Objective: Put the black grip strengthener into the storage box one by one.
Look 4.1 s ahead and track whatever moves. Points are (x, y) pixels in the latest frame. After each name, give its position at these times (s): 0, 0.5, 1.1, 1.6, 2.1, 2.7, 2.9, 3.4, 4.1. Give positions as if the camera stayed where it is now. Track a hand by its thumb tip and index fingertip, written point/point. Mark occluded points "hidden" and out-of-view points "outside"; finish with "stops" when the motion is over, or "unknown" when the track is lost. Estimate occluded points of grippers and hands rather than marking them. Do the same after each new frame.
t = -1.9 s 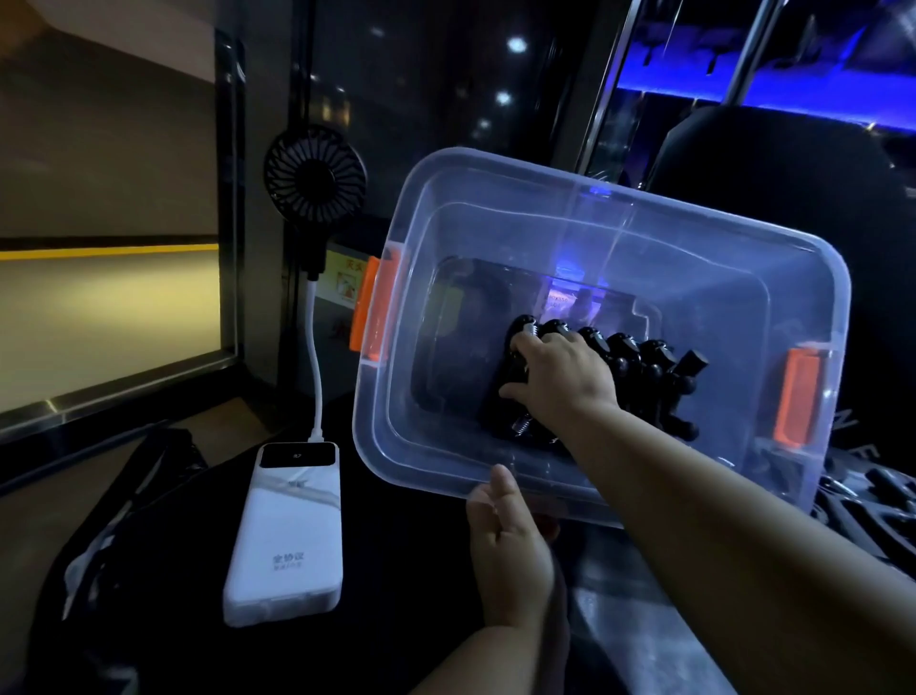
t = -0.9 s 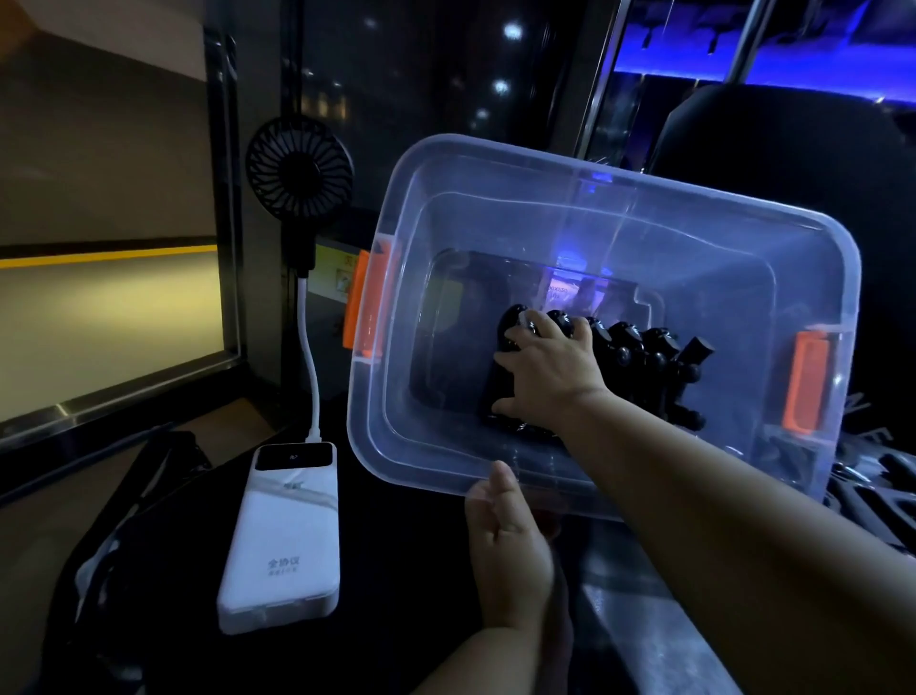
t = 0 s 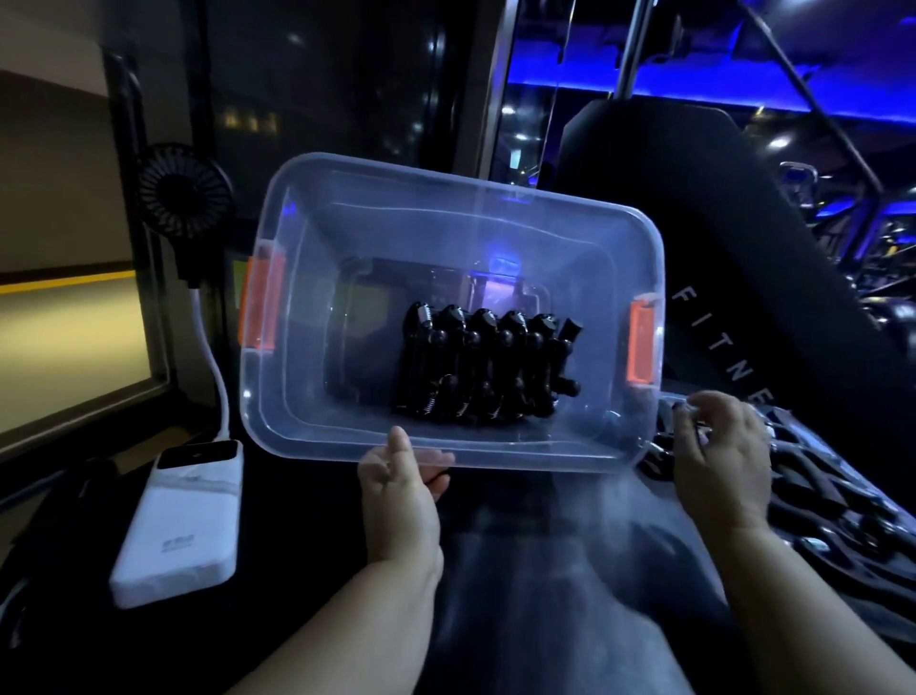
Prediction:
black grip strengthener: hidden (672, 472) (681, 476) (683, 495) (673, 501) (666, 522) (671, 539) (682, 588) (676, 587)
black grip strengthener: hidden hidden hidden hidden hidden (665, 459) (660, 476) (650, 501) (651, 500)
right hand: (685, 408)/(685, 406) (671, 447)/(665, 433) (651, 474)/(659, 445) (647, 468)/(670, 481) (615, 484)/(670, 496) (613, 504)/(669, 510) (616, 518)/(673, 540) (618, 550)/(693, 594) (610, 563)/(684, 558)

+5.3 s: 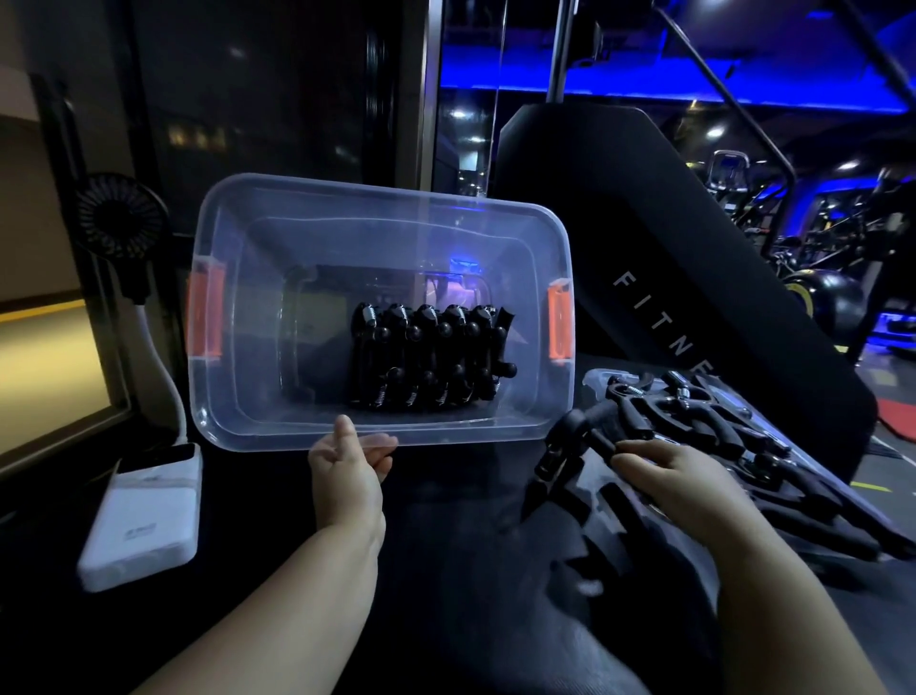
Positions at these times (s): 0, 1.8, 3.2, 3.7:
black grip strengthener: (618, 494) (574, 381) (354, 355) (347, 360)
black grip strengthener: (570, 451) (571, 484) stops
left hand: (337, 417)/(356, 426) (337, 417)/(357, 428) (320, 430)/(363, 434) (324, 438)/(356, 433)
right hand: (611, 461)/(608, 452) (607, 370)/(597, 331) (344, 372)/(378, 286) (339, 367)/(344, 330)

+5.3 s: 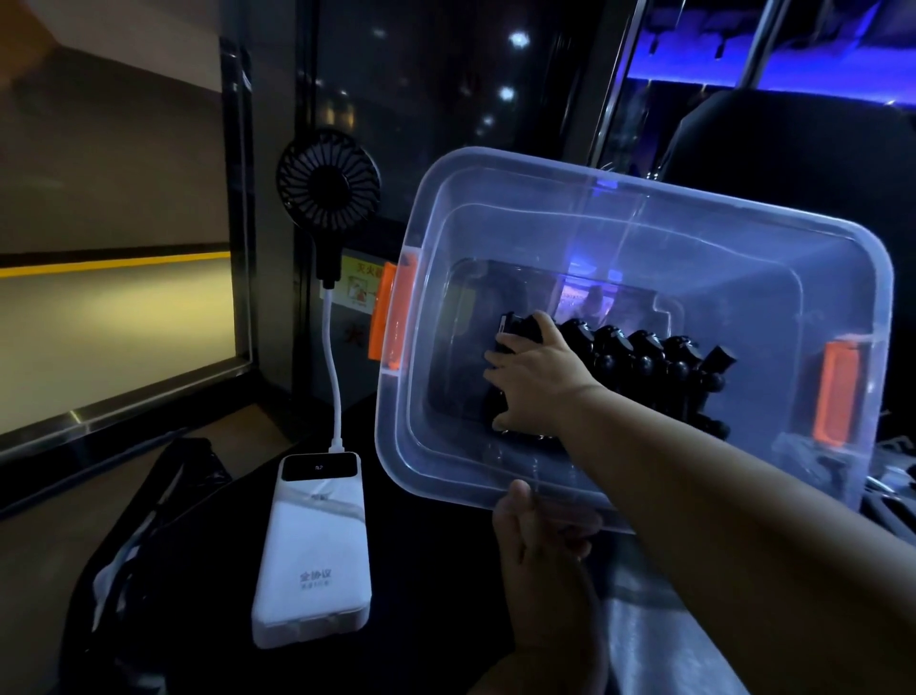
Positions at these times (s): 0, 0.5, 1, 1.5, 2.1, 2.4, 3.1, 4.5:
black grip strengthener: (762, 587) (762, 587) (762, 587) (762, 587) (762, 587) (760, 589) (762, 607) (691, 590)
right hand: (483, 417)/(481, 367) (480, 415)/(481, 366) (493, 382)/(486, 342) (744, 423)/(723, 419) (836, 546)/(830, 575) (777, 594)/(774, 561) (756, 671)/(781, 602) outside/(769, 578)

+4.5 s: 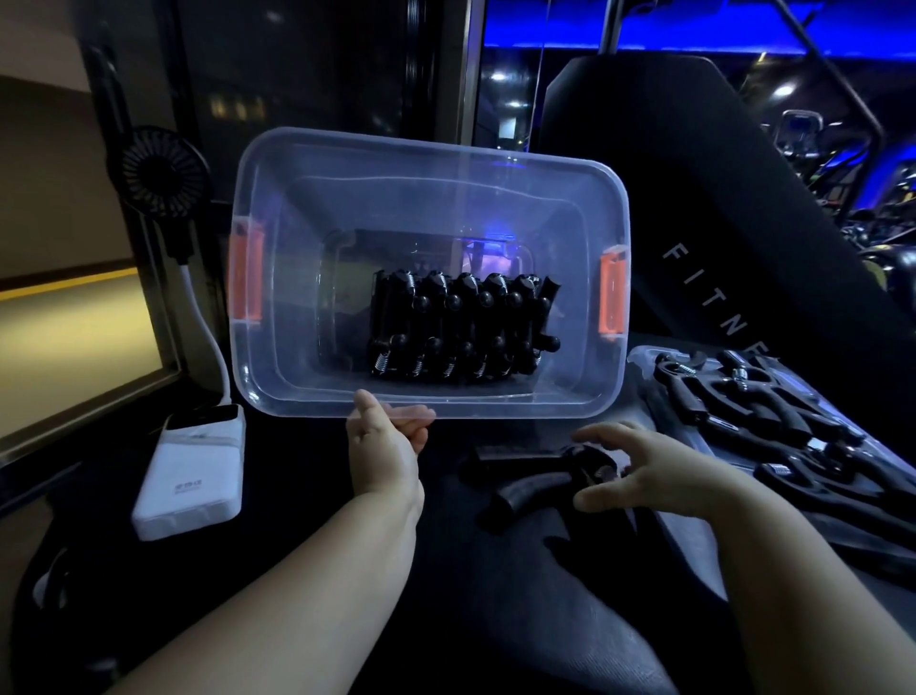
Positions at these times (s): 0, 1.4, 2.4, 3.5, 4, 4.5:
black grip strengthener: (551, 474) (558, 426) (503, 360) (361, 325) stops
right hand: (574, 513)/(564, 437) (571, 461)/(572, 368) (505, 381)/(504, 278) (355, 329)/(353, 251) (357, 325)/(358, 277) (346, 342)/(351, 290)

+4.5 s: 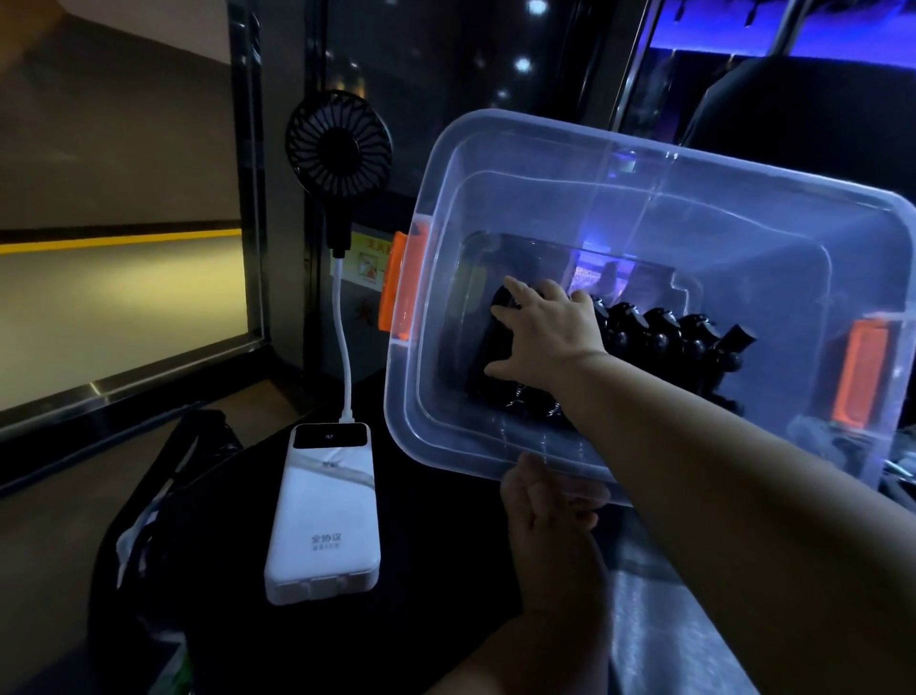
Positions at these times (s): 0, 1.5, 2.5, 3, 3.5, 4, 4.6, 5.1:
clear storage box with orange latches: (640, 312) (629, 312) (614, 319) (616, 317) (621, 318) (627, 319) stops
left hand: (525, 457)/(562, 463) (538, 446)/(556, 455) (552, 445)/(551, 455) stops
right hand: (483, 366)/(492, 304) (748, 482)/(758, 436) outside outside (888, 624)/outside (907, 630)/outside (886, 659)/outside (840, 598)/outside

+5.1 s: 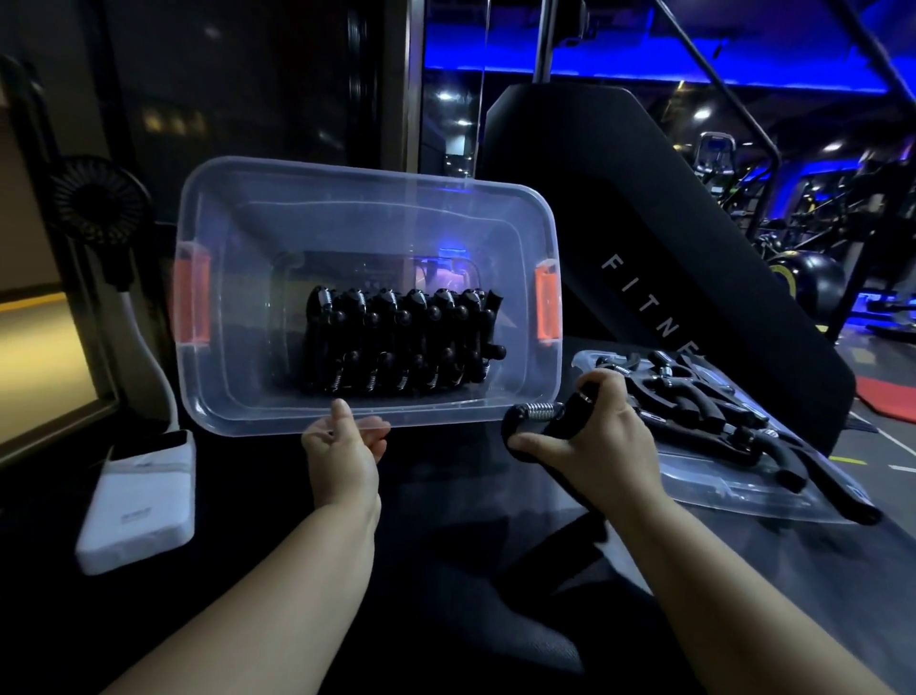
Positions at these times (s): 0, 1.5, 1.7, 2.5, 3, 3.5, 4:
black grip strengthener: (565, 437) (495, 415) (487, 414) (390, 330) (337, 343) (272, 325) (263, 336)
left hand: (332, 401)/(344, 415) (333, 403)/(346, 415) (333, 403)/(347, 415) (317, 407)/(347, 414) (320, 409)/(354, 414) (316, 413)/(352, 416) (324, 416)/(350, 409)
right hand: (507, 442)/(576, 385) (498, 397)/(515, 401) (513, 376)/(516, 406) (466, 298)/(441, 325) (358, 346)/(364, 335) (291, 367)/(284, 340) (277, 373)/(277, 347)

